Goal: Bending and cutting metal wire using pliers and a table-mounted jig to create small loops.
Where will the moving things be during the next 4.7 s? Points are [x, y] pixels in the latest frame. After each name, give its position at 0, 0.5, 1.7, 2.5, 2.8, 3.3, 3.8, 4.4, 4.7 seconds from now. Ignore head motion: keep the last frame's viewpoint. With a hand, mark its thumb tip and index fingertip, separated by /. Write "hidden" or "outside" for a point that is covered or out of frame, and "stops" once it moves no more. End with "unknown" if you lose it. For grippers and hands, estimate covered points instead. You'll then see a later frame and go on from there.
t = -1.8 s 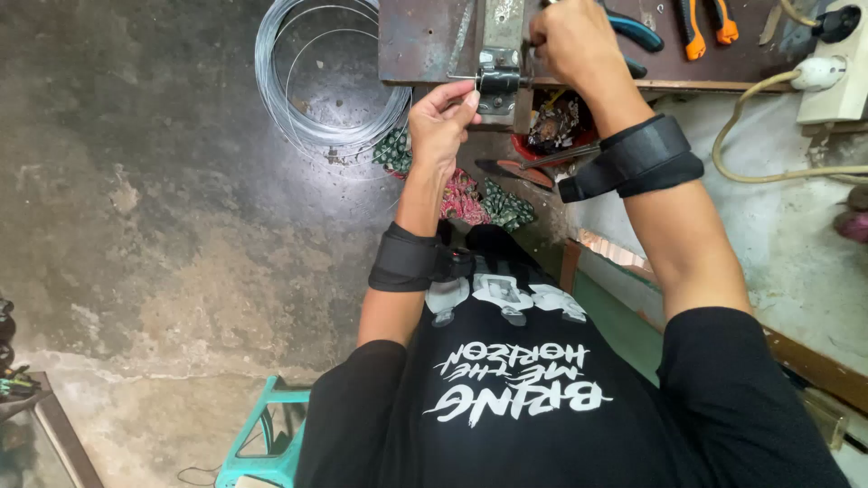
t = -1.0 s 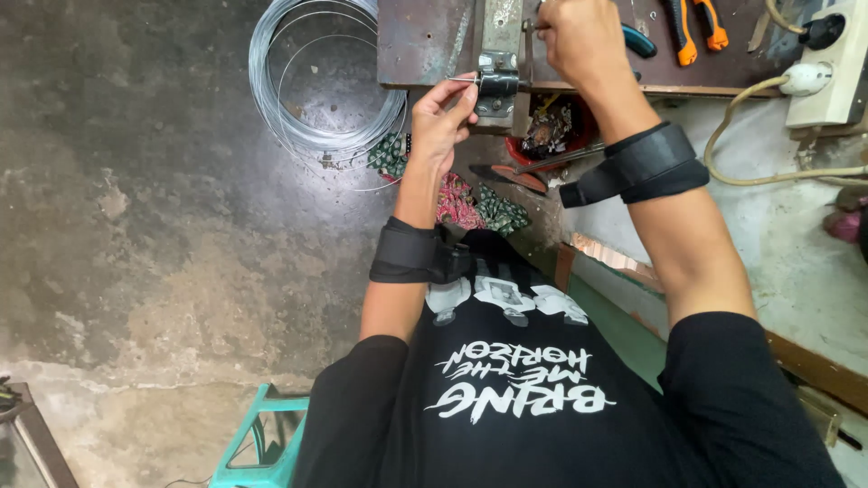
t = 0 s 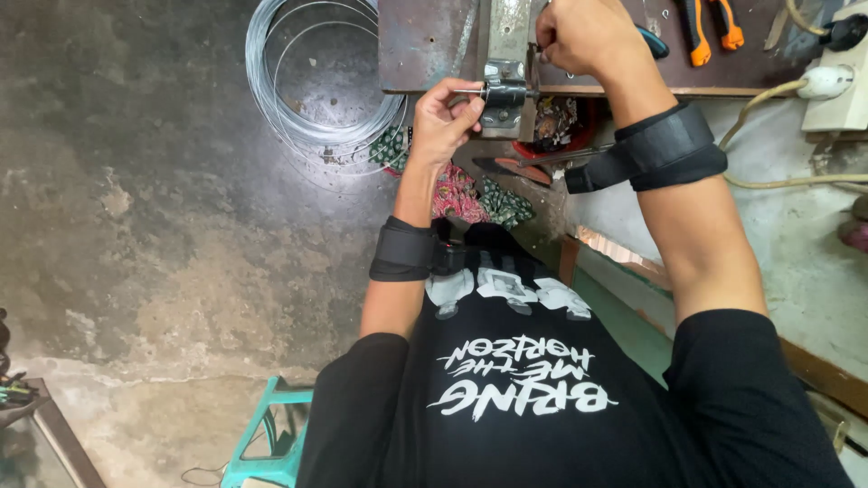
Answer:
metal crank handle of the winding jig: [534, 70] [532, 71] [526, 134] [554, 89] [547, 66] [525, 113] [531, 55] [533, 95] [525, 67]
thin silver wire strand: [481, 98] [480, 102] [478, 103] [478, 106] [478, 107] [470, 102] [468, 93] [464, 85] [466, 84]
left hand: [481, 104]/[478, 87] [480, 109]/[477, 91] [479, 108]/[478, 94] [476, 107]/[478, 96] [474, 108]/[477, 99] [467, 103]/[468, 92] [465, 95]/[468, 84] [459, 86]/[464, 82] [461, 86]/[467, 81]
right hand: [547, 55]/[546, 45] [550, 54]/[546, 41] [534, 170]/[528, 160] [601, 91]/[599, 94] [595, 44]/[590, 47] [537, 125]/[533, 121] [576, 31]/[570, 29] [565, 107]/[566, 104] [543, 48]/[542, 49]

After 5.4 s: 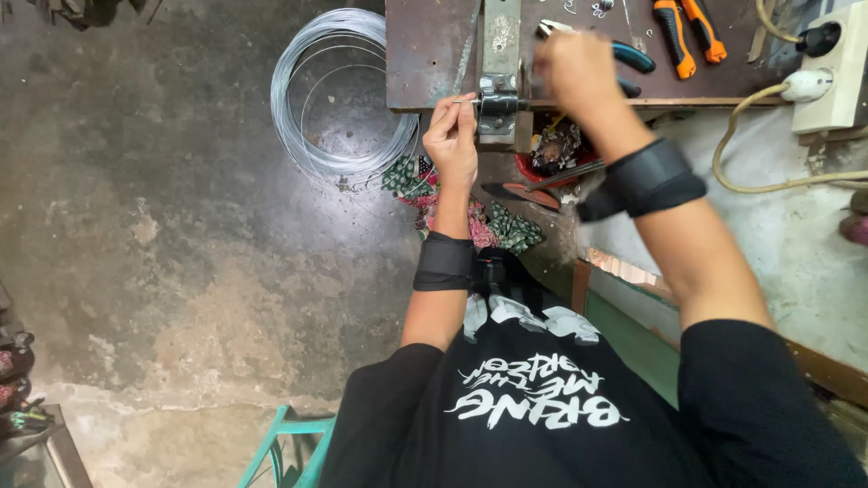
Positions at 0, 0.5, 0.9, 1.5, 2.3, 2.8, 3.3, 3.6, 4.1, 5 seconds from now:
metal crank handle of the winding jig: [528, 87] [538, 62] [530, 131] [529, 124] [538, 121] [534, 125] [542, 94] [534, 132] [538, 136] [539, 68]
right hand: [543, 66]/[539, 66] [587, 41]/[581, 50] [553, 166]/[552, 157] [548, 157]/[550, 158] [583, 135]/[566, 130] [551, 160]/[546, 150] [559, 83]/[562, 87] [549, 171]/[551, 164] [555, 172]/[553, 163] [566, 41]/[565, 44]

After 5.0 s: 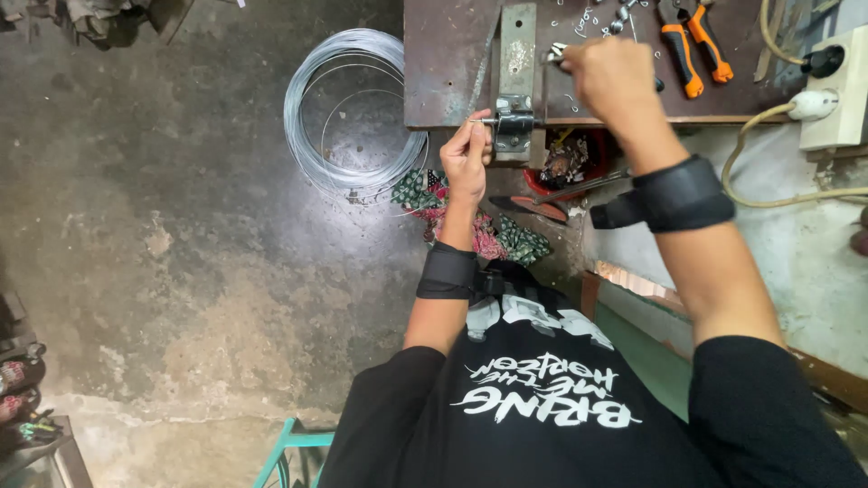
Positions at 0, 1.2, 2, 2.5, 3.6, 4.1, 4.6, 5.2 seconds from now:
metal crank handle of the winding jig: [547, 88] [538, 151] [536, 154] [538, 90] [543, 101] [538, 131] [542, 132] [537, 122]
right hand: [573, 62]/[571, 65] [562, 181]/[566, 181] [563, 194]/[566, 185] [570, 61]/[580, 65] [586, 95]/[594, 94] [552, 139]/[552, 138] [584, 140]/[575, 139] [547, 124]/[541, 115]

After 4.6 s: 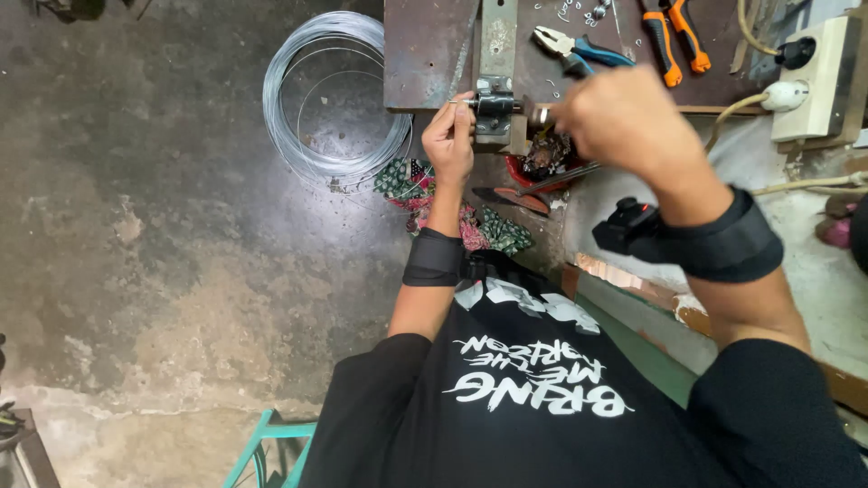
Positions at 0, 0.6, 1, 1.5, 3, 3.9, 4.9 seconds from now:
metal crank handle of the winding jig: [534, 114] [526, 107] [524, 140] [535, 73] [537, 68] [524, 128] [524, 112]
right hand: [577, 123]/[567, 122] [535, 109]/[530, 99] [544, 179]/[546, 171] [570, 53]/[567, 44] [570, 43]/[566, 47] [541, 154]/[542, 153] [540, 115]/[541, 118]

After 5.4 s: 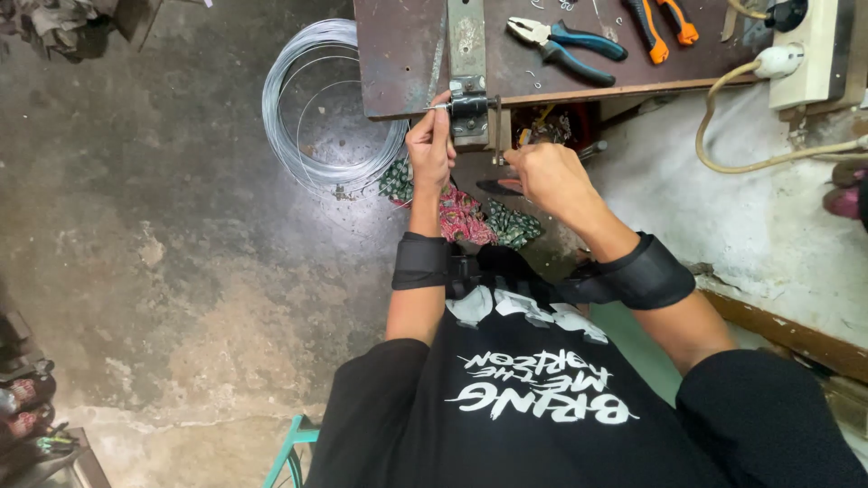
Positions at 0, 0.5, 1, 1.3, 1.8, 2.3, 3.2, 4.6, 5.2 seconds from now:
metal crank handle of the winding jig: [498, 133] [496, 119] [491, 67] [494, 107] [495, 134] [502, 88] [492, 117] [495, 73] [499, 112]
right hand: [504, 177]/[516, 167] [529, 144]/[514, 131] [519, 42]/[513, 42] [510, 109]/[505, 104] [511, 172]/[511, 163] [544, 83]/[530, 80] [513, 139]/[506, 131] [544, 46]/[532, 34] [515, 139]/[517, 132]

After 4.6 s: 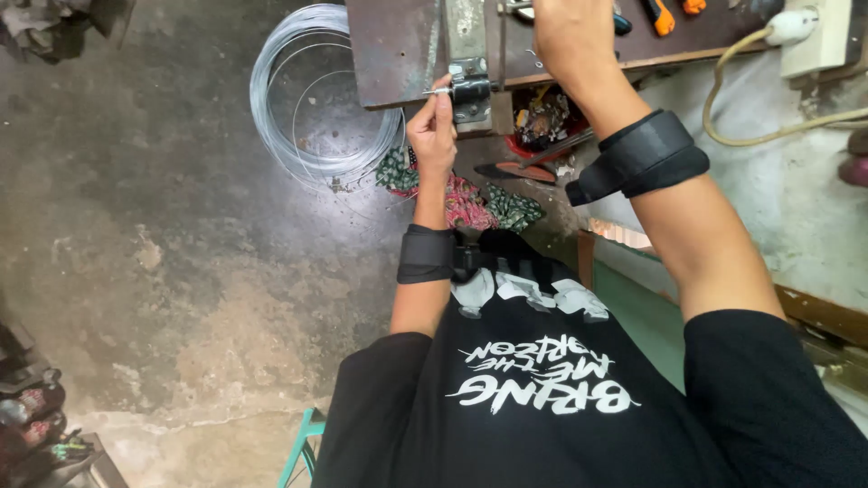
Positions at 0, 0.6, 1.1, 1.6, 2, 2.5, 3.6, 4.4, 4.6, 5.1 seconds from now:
metal crank handle of the winding jig: [502, 46] [507, 88] [513, 88] [500, 69] [502, 118] [499, 45] [495, 60] [494, 48] [506, 85] [499, 49]
left hand: [445, 97]/[448, 78] [443, 95]/[456, 86] [445, 96]/[456, 87] [441, 100]/[449, 83] [440, 96]/[455, 86] [441, 97]/[451, 81] [433, 99]/[456, 110] [441, 101]/[444, 78] [441, 103]/[448, 83] [439, 106]/[444, 87]
right hand: [555, 14]/[541, 1] [525, 117]/[526, 109] [550, 89]/[538, 75] [521, 60]/[506, 53] [533, 159]/[521, 150] [540, 14]/[522, 6] [510, 31]/[518, 34] [529, 16]/[510, 15] [519, 90]/[518, 88] [541, 31]/[525, 22]

